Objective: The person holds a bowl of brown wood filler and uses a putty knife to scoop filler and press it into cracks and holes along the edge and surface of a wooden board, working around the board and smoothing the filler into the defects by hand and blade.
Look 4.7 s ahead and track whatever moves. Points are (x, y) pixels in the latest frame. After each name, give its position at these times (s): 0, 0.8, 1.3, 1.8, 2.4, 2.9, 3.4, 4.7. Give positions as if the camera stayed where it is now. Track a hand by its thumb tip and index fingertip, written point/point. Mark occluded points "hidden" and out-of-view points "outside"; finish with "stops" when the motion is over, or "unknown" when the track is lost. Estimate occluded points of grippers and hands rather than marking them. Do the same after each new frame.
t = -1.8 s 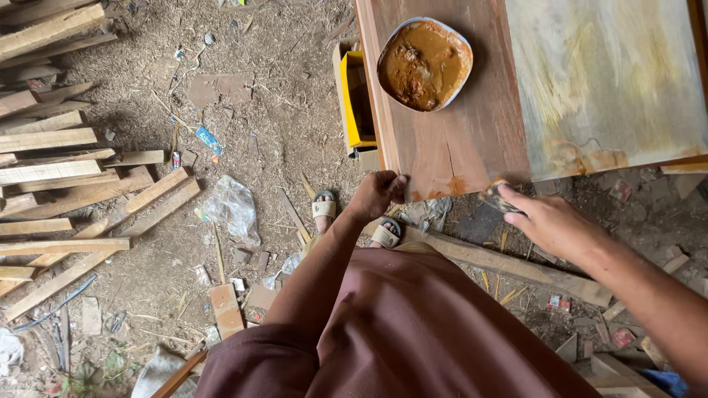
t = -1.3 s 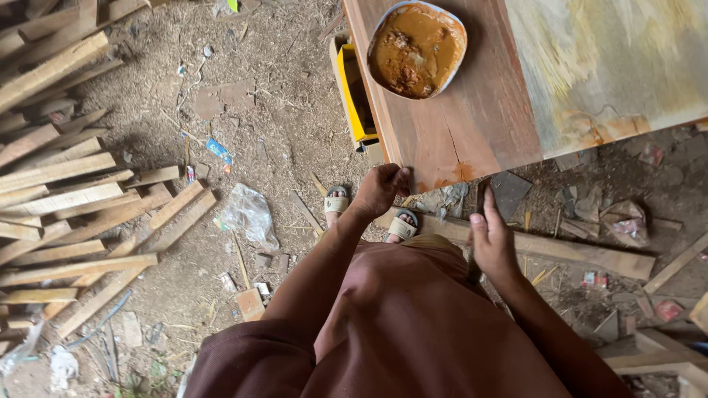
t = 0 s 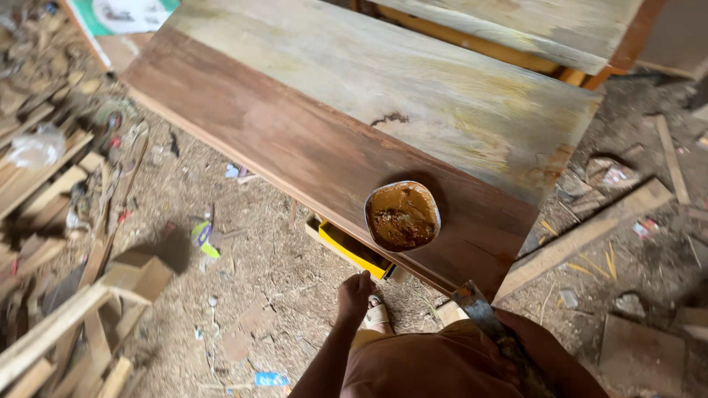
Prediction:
putty knife with dark stained handle: (500, 335) (492, 367) (476, 354) (440, 314) (431, 319) (434, 318) (442, 308) (450, 319)
left hand: (368, 269)/(374, 284) (369, 262)/(360, 244) (372, 248)/(364, 205) (392, 260)/(393, 200) (401, 265)/(400, 204) stops
right hand: (498, 310)/(493, 347) (494, 335)/(478, 366) (464, 307)/(462, 288) (420, 269)/(432, 257) (411, 273)/(421, 273) (415, 274)/(423, 280) (422, 273)/(427, 290) (418, 278)/(428, 282)

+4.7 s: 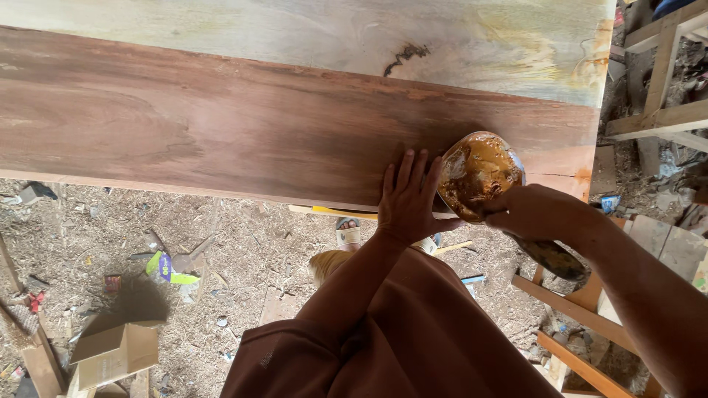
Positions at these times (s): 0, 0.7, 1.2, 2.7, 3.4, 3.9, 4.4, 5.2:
putty knife with dark stained handle: (537, 249) (520, 245) (532, 244) (521, 206) (501, 239) (513, 241) (535, 243) (563, 232)
bowl of brown wood filler: hidden (480, 174) (480, 174) (477, 170) (487, 174) (479, 174) (439, 154) (434, 152)
right hand: (485, 225)/(486, 220) (480, 215)/(478, 208) (487, 220)/(481, 211) (486, 201)/(495, 212) (510, 213)/(481, 212) (526, 216)/(491, 204) (550, 222)/(521, 216) (574, 213)/(559, 196)

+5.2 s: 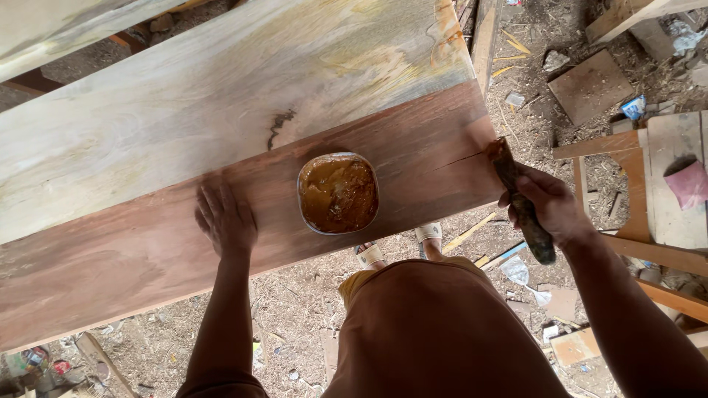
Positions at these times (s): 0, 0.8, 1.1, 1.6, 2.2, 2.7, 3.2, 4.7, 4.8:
putty knife with dark stained handle: (520, 201) (498, 201) (498, 222) (494, 227) (487, 240) (480, 243) (458, 246) (526, 216) (525, 215)
right hand: (519, 180)/(504, 167) (488, 174)/(491, 168) (477, 197)/(482, 183) (476, 209)/(477, 185) (462, 214)/(459, 197) (457, 215)/(461, 188) (434, 228)/(439, 214) (521, 194)/(512, 177) (513, 199)/(510, 176)

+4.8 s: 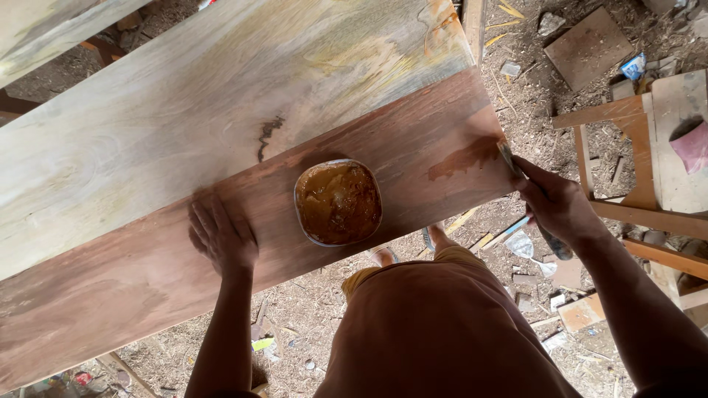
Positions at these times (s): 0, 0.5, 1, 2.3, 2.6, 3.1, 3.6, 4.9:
putty knife with dark stained handle: (533, 201) (496, 166) (501, 188) (538, 198) (545, 209) (554, 200) (552, 219) (446, 226)
right hand: (520, 185)/(515, 160) (489, 186)/(493, 155) (495, 158)/(500, 145) (510, 171)/(507, 154) (507, 186)/(502, 171) (544, 170)/(516, 179) (563, 192)/(534, 187) (425, 202)/(433, 190)

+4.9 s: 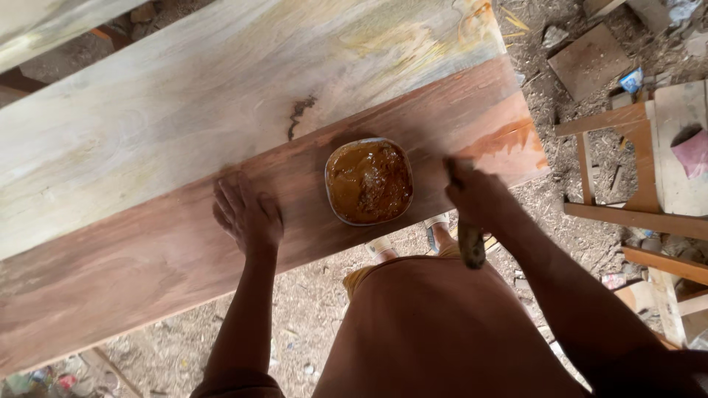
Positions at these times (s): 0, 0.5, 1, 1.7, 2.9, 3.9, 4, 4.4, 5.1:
putty knife with dark stained handle: (466, 216) (498, 220) (583, 230) (624, 139) (623, 129) (573, 119) (560, 115) (546, 129) (509, 92)
left hand: (263, 194)/(239, 173) (262, 189)/(236, 167) (253, 192)/(227, 174) (474, 249)/(440, 230) (465, 190)/(428, 178) (222, 161)/(183, 160) (210, 181)/(171, 177) (215, 194)/(180, 191) (198, 200)/(168, 206)
right hand: (446, 191)/(453, 181) (465, 192)/(457, 168) (561, 201)/(523, 203) (620, 112)/(583, 129) (614, 102)/(592, 125) (571, 86)/(544, 95) (553, 87)/(530, 90) (524, 105)/(525, 75) (501, 103)/(507, 74)

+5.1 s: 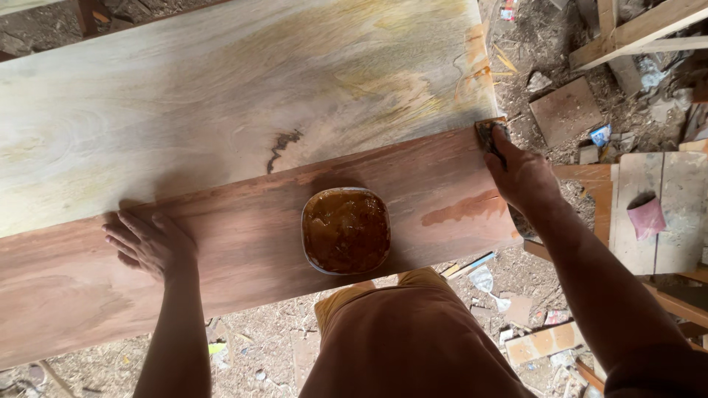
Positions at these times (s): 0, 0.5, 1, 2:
putty knife with dark stained handle: (494, 147) (518, 179) (524, 185) (527, 163)
left hand: (153, 213)/(116, 214) (153, 211)/(115, 214) (155, 207)/(115, 210) (151, 229)/(104, 241)
right hand: (486, 157)/(495, 128) (496, 148)/(504, 121) (500, 156)/(502, 141) (518, 140)/(503, 120)

